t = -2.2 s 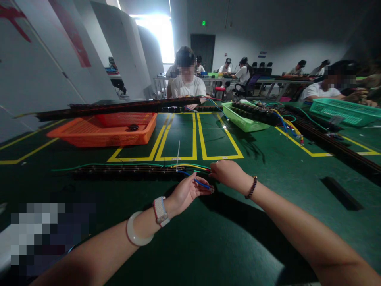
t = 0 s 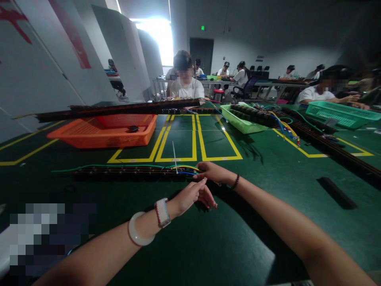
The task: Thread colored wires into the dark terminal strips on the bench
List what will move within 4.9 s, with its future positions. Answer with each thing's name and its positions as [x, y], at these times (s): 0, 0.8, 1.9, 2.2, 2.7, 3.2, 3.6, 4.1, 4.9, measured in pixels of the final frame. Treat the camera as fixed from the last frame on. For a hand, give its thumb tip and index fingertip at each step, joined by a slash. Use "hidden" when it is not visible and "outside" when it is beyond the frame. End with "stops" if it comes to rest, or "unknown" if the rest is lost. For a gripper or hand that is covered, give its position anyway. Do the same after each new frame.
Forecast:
left hand: [208, 180]/[214, 202] [200, 172]/[211, 176] [196, 173]/[197, 175] [196, 173]/[198, 177] [197, 175]/[199, 177] [198, 170]/[201, 175] [199, 173]/[206, 176] [198, 173]/[204, 175] [200, 173]/[203, 175]
right hand: [193, 178]/[196, 175] [196, 174]/[198, 178] [197, 182]/[197, 181] [199, 180]/[206, 180] [204, 184]/[200, 180] [208, 176]/[206, 176] [205, 164]/[206, 165] [207, 168]/[210, 169] [209, 173]/[208, 172]

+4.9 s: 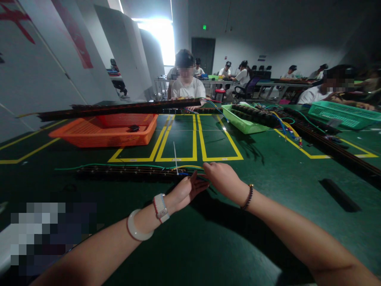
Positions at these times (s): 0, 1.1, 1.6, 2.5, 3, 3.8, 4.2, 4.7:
left hand: [200, 173]/[202, 175] [199, 177]/[205, 176] [200, 177]/[207, 176] [197, 172]/[204, 179] [197, 174]/[204, 178] [208, 182]/[211, 200] [210, 185]/[210, 201] [210, 184]/[209, 203]
right hand: [209, 173]/[207, 172] [206, 172]/[207, 174] [210, 176]/[218, 176] [213, 174]/[215, 177] [203, 179]/[210, 180] [210, 179]/[211, 182] [210, 182]/[209, 183] [196, 182]/[195, 160]

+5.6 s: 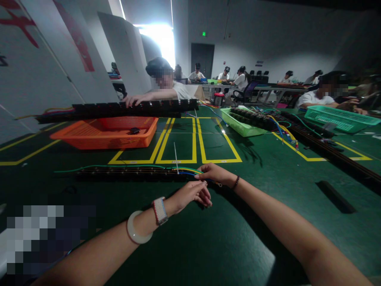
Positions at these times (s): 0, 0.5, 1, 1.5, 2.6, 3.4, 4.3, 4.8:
left hand: [207, 182]/[210, 196] [200, 173]/[211, 183] [197, 174]/[199, 176] [195, 174]/[197, 176] [195, 171]/[200, 173] stops
right hand: [196, 179]/[197, 180] [197, 176]/[199, 180] [199, 182]/[196, 180] [195, 182]/[196, 180] [197, 179]/[201, 185] [203, 185]/[200, 183] [207, 169]/[204, 168] [206, 178]/[206, 179]

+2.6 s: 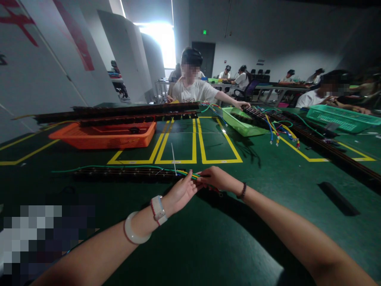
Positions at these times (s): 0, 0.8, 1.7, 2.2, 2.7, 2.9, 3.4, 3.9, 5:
left hand: [195, 172]/[200, 174] [195, 172]/[203, 174] [194, 172]/[201, 174] [194, 170]/[201, 174] [197, 175]/[202, 175] [197, 176]/[202, 175] [199, 178]/[205, 177] [200, 179]/[205, 178] [195, 176]/[203, 183]
right hand: [197, 179]/[201, 186] [203, 186]/[200, 184] [207, 170]/[204, 169] [206, 179]/[206, 180] [207, 172]/[207, 173] [207, 174]/[208, 177] [206, 174]/[206, 177] [206, 180]/[214, 179] [207, 175]/[209, 175]

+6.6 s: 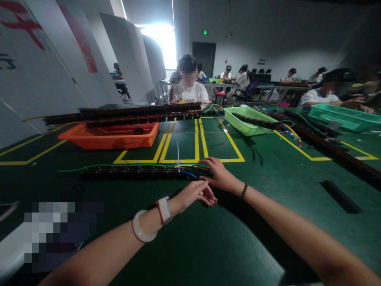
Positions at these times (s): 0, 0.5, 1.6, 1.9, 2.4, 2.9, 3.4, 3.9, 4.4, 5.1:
bundle of colored wires: [195, 170] [189, 168] [190, 169] [187, 171] [187, 172] [191, 173] [196, 173] stops
left hand: [211, 181]/[213, 195] [212, 183]/[214, 197] [200, 171]/[210, 175] [195, 171]/[201, 173] [194, 172]/[198, 173] [197, 173]/[199, 177] [196, 171]/[204, 173] [196, 168]/[204, 171] [197, 170]/[203, 173] [199, 171]/[203, 173]
right hand: [202, 177]/[199, 163] [193, 177]/[194, 171] [196, 173]/[202, 176] [196, 174]/[200, 177] [197, 182]/[195, 177] [202, 185]/[202, 186] [207, 160]/[210, 162] [202, 169]/[205, 166] [204, 172]/[209, 173] [207, 167]/[209, 169]

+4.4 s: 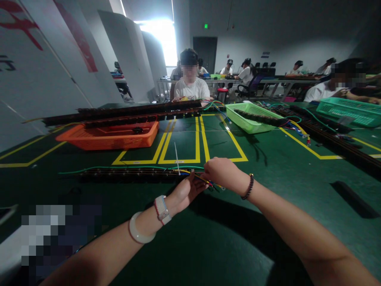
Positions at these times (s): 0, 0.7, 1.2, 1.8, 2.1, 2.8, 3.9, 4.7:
left hand: [197, 171]/[203, 174] [199, 173]/[203, 175] [202, 176]/[206, 175] [200, 176]/[206, 175] [200, 176]/[205, 175] [201, 175]/[209, 177] [201, 176]/[207, 178] [201, 173]/[213, 187]
right hand: [204, 174]/[210, 174] [207, 168]/[210, 170] [209, 172]/[209, 176] [209, 175]/[214, 173] [209, 175]/[212, 175] [209, 170]/[212, 171] [206, 178]/[203, 179] [204, 175]/[205, 167]

